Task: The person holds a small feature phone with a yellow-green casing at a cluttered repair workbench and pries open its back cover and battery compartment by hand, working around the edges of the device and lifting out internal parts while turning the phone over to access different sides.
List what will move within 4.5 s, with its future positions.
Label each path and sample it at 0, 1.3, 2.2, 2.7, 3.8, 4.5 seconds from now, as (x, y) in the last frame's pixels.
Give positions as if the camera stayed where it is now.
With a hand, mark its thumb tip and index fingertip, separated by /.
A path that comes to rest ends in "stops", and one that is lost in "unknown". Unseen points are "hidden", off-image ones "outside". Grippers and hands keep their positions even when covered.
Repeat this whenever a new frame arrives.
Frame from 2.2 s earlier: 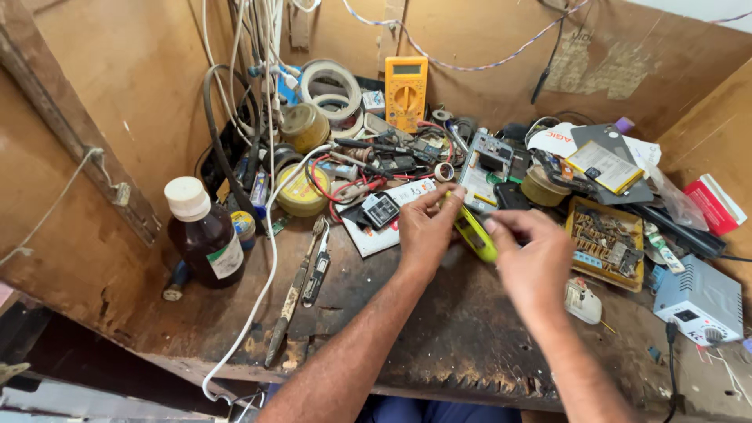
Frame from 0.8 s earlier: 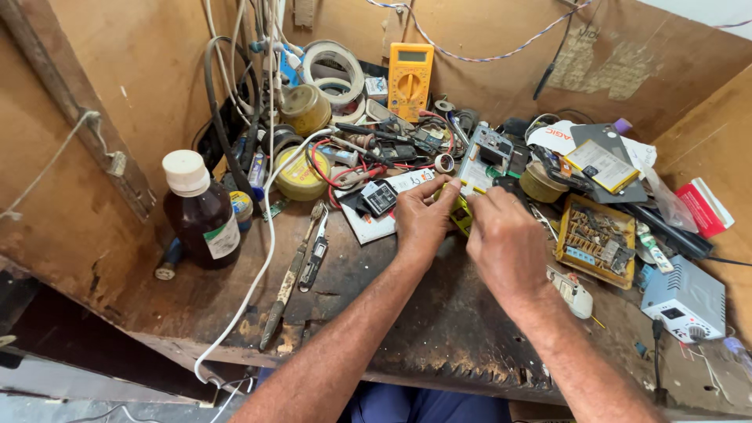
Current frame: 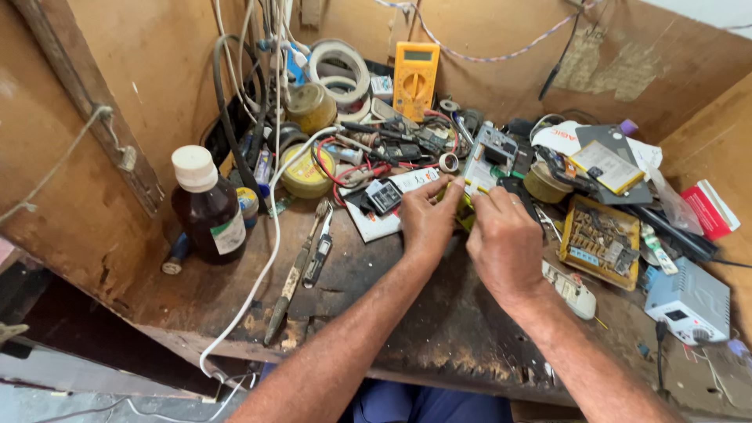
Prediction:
yellow-green feature phone: (464, 210) (481, 212) (481, 204) (473, 204) (471, 207) (481, 220)
thin flat metal pry tool: hidden (534, 238) (529, 245) (525, 252) (517, 256) hidden
left hand: (460, 181)/(456, 179) (452, 183)/(465, 176) (486, 208)/(459, 163) (469, 189)/(472, 176) (486, 218)/(460, 169) (490, 243)/(482, 178)
right hand: (481, 217)/(475, 198) (538, 202)/(531, 208) (495, 225)/(508, 223) (506, 224)/(504, 213) (499, 226)/(495, 217) (495, 202)/(488, 193)

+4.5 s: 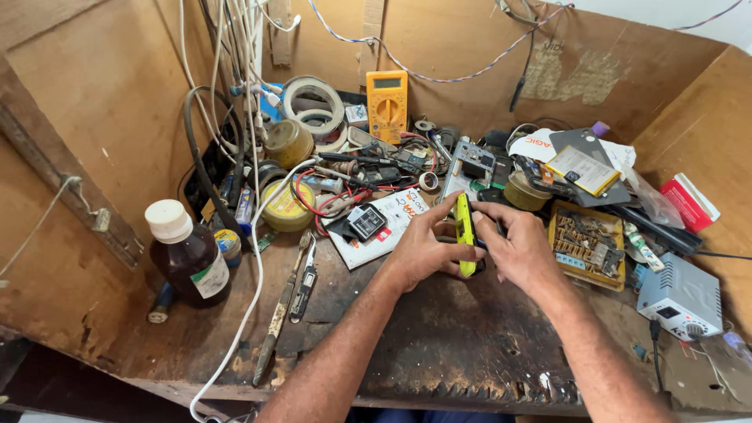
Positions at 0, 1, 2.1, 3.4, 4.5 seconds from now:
yellow-green feature phone: (465, 235) (467, 237) (456, 228) (455, 228) (445, 223)
left hand: (476, 257)/(463, 193) (479, 255)/(474, 203) (473, 246)/(444, 190) (475, 242)/(444, 187) (465, 237)/(450, 191)
right hand: (476, 216)/(469, 207) (475, 218)/(463, 199) (517, 185)/(509, 207) (465, 209)/(470, 203) (456, 205)/(455, 202)

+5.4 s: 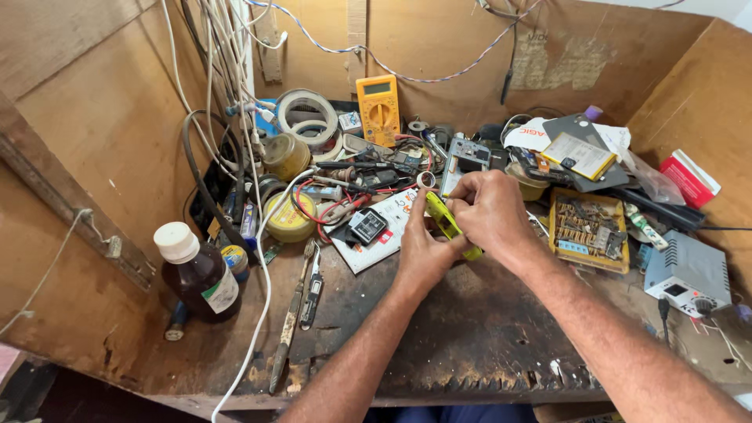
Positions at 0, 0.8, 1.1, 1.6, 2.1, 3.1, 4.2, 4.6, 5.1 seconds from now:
yellow-green feature phone: (451, 226) (441, 211) (441, 205) (446, 201) (457, 220) (447, 217) (455, 216) stops
thin flat metal pry tool: hidden (531, 293) (512, 266) (513, 257) (520, 257) (500, 247) (469, 212) (469, 213) (464, 202)
left hand: (473, 239)/(425, 190) (456, 218)/(422, 180) (448, 215)/(416, 178) (456, 219)/(419, 175) (467, 213)/(442, 187) (460, 223)/(430, 180) (472, 229)/(437, 175) stops
right hand: (454, 198)/(453, 196) (496, 216)/(497, 230) (483, 224)/(476, 230) (490, 220)/(481, 210) (480, 248)/(483, 213) (474, 236)/(473, 227) (471, 209)/(476, 204) stops

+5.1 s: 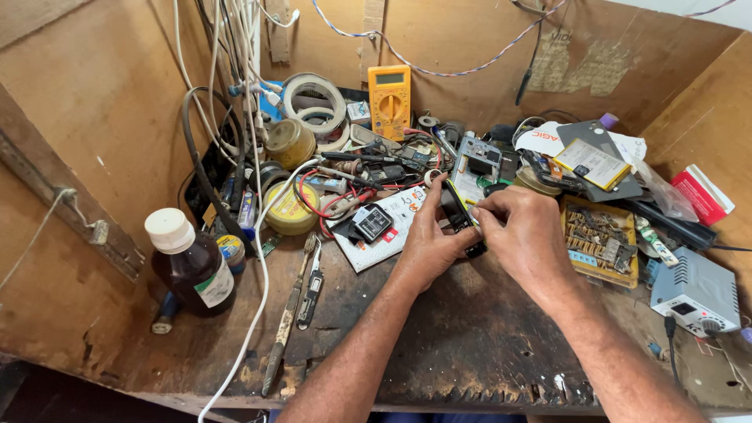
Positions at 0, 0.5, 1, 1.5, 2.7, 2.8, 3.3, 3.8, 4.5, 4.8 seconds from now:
yellow-green feature phone: (461, 217) (463, 219) (461, 219) (459, 219) (463, 217) (461, 218) (461, 213) (466, 219) (483, 223) (477, 216)
thin flat metal pry tool: (474, 204) (497, 233) (494, 231) hidden (473, 221) (474, 221) (480, 220) (486, 220) (504, 223) (609, 181)
left hand: (481, 230)/(449, 172) (480, 233)/(453, 170) (476, 234)/(451, 173) (482, 229)/(451, 169) (476, 236)/(447, 169) (477, 232)/(448, 169) (482, 229)/(446, 170) (487, 237)/(449, 172) (499, 246)/(470, 178) (483, 234)/(457, 174)
right hand: (478, 212)/(482, 204) (475, 211)/(476, 217) (472, 208)/(474, 216) (474, 211)/(479, 211) (471, 206)/(475, 206) (473, 210)/(477, 208) (477, 214)/(479, 212) (482, 206)/(488, 200) (503, 213)/(513, 211) (589, 141)/(582, 148)

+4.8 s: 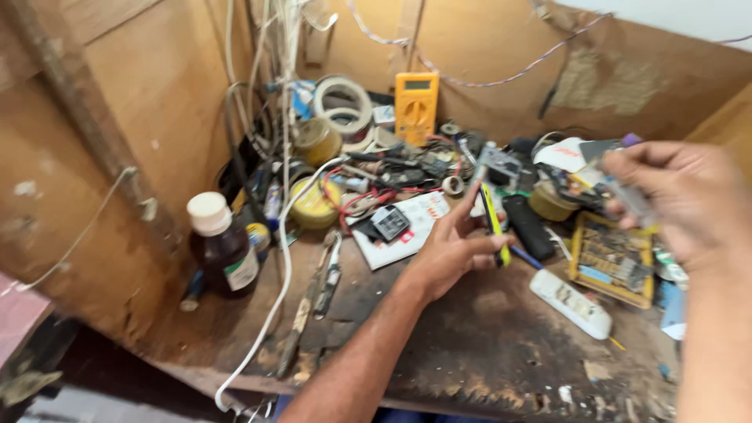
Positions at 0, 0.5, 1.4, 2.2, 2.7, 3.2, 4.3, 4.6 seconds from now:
yellow-green feature phone: (493, 224) (483, 226) (479, 229) (473, 224) (471, 220) (474, 222) stops
thin flat metal pry tool: (629, 200) (522, 269) (517, 275) (508, 267) (510, 270) (521, 261) (507, 241) (506, 239)
left hand: (498, 243)/(476, 182) (479, 227)/(482, 186) (475, 223)/(479, 187) (461, 210)/(470, 183) (463, 211)/(454, 182) (485, 232)/(456, 188) (493, 241)/(458, 182) (495, 240)/(462, 183)
right hand: (611, 159)/(603, 166) (513, 234)/(507, 241) (515, 238)/(509, 242) (511, 242)/(505, 248) (469, 263)/(484, 241) (488, 250)/(489, 237) (499, 214)/(494, 220) (494, 211)/(494, 215)

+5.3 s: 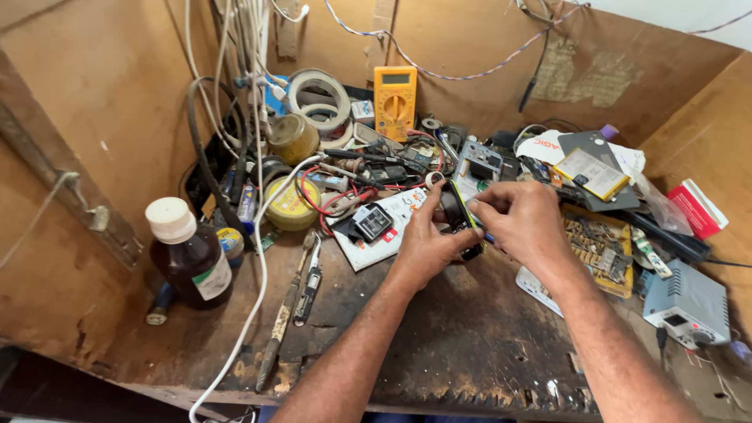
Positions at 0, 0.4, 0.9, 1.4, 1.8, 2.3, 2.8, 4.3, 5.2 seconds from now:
thin flat metal pry tool: (477, 221) (476, 219) (476, 217) (475, 217) (474, 215) (475, 216) hidden (493, 225) (470, 211)
right hand: (474, 204)/(477, 203) (474, 203)/(475, 211) (477, 206)/(476, 208) (476, 206)/(476, 208) (474, 204)/(477, 208) (477, 205)/(477, 206) (474, 205)/(477, 202) (466, 204)/(471, 213) (466, 191)/(471, 190)

